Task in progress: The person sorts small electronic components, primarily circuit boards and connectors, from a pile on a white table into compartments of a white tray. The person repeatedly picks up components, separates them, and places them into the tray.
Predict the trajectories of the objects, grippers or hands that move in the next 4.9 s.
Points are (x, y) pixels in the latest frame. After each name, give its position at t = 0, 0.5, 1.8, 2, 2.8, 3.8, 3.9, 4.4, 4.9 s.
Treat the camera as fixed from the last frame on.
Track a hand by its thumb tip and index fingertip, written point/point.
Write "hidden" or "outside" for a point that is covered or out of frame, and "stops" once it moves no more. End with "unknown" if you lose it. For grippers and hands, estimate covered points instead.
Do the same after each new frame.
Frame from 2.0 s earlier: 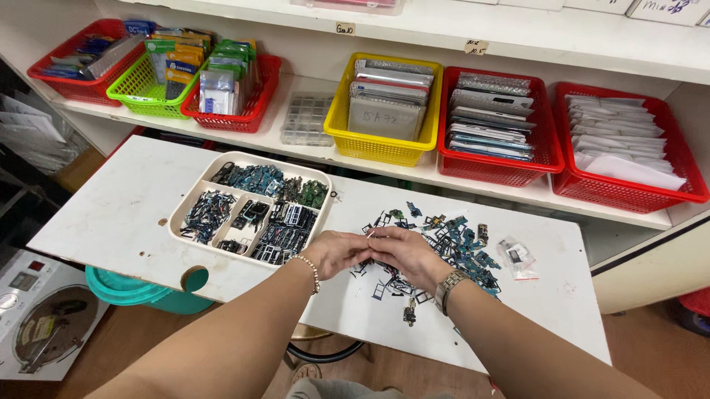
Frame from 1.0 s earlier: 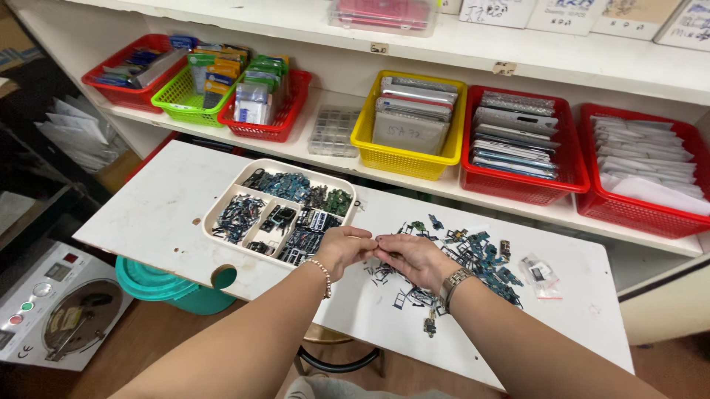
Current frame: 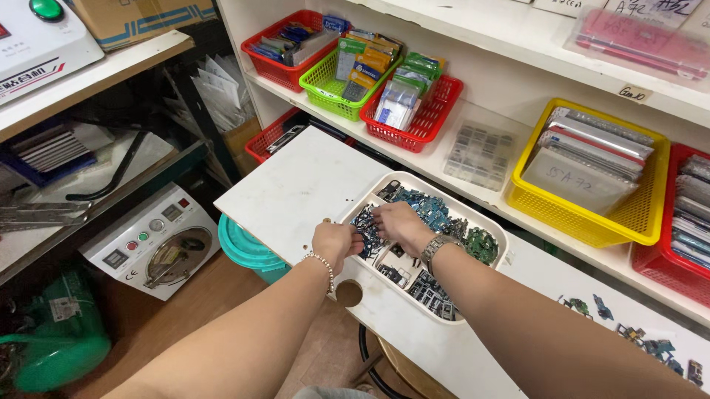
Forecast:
small thin phone components: hidden hidden (536, 353) (533, 343) (568, 326) (410, 236) (395, 228) (378, 218) hidden
left hand: (353, 226)/(350, 228) (426, 246)/(430, 253) (514, 350)/(509, 343) (523, 339)/(519, 334) (554, 328)/(552, 321) (405, 239)/(404, 232) (391, 231)/(389, 226) (369, 219)/(369, 221) (440, 241)/(442, 242)
right hand: (378, 212)/(367, 214) (444, 241)/(437, 238) (558, 365)/(560, 358) (551, 347)/(549, 345) (584, 336)/(572, 333) (416, 234)/(414, 238) (400, 227)/(399, 230) (389, 223)/(387, 220) (459, 252)/(452, 245)

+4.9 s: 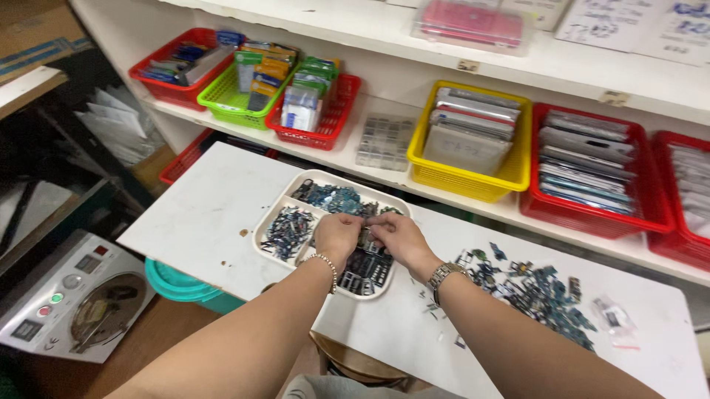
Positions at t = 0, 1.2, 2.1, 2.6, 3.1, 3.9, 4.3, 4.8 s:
small dark phone connector: hidden (473, 255) (437, 248) (349, 250) (311, 250) hidden hidden hidden
left hand: (358, 223)/(361, 224) (445, 271)/(441, 267) (430, 252)/(430, 246) (346, 258)/(342, 251) (287, 239)/(290, 243) (324, 230)/(326, 234) (412, 252)/(413, 255) (446, 264)/(444, 264)
right hand: (373, 229)/(368, 225) (472, 265)/(474, 255) (444, 251)/(443, 245) (354, 252)/(354, 254) (313, 252)/(322, 255) (336, 240)/(338, 240) (419, 262)/(416, 264) (480, 290)/(473, 278)

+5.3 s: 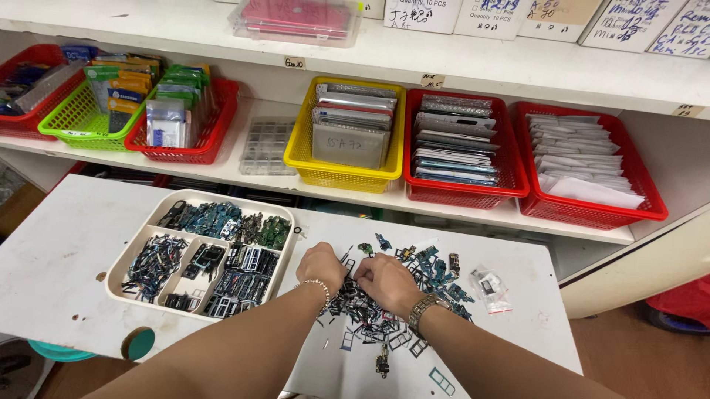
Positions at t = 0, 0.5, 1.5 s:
small thin phone components: hidden (353, 260) (308, 265)
left hand: (344, 271)/(330, 263) (350, 267)/(345, 267) (305, 261)/(304, 256)
right hand: (361, 283)/(361, 280) (358, 266)/(355, 271) (311, 266)/(314, 253)

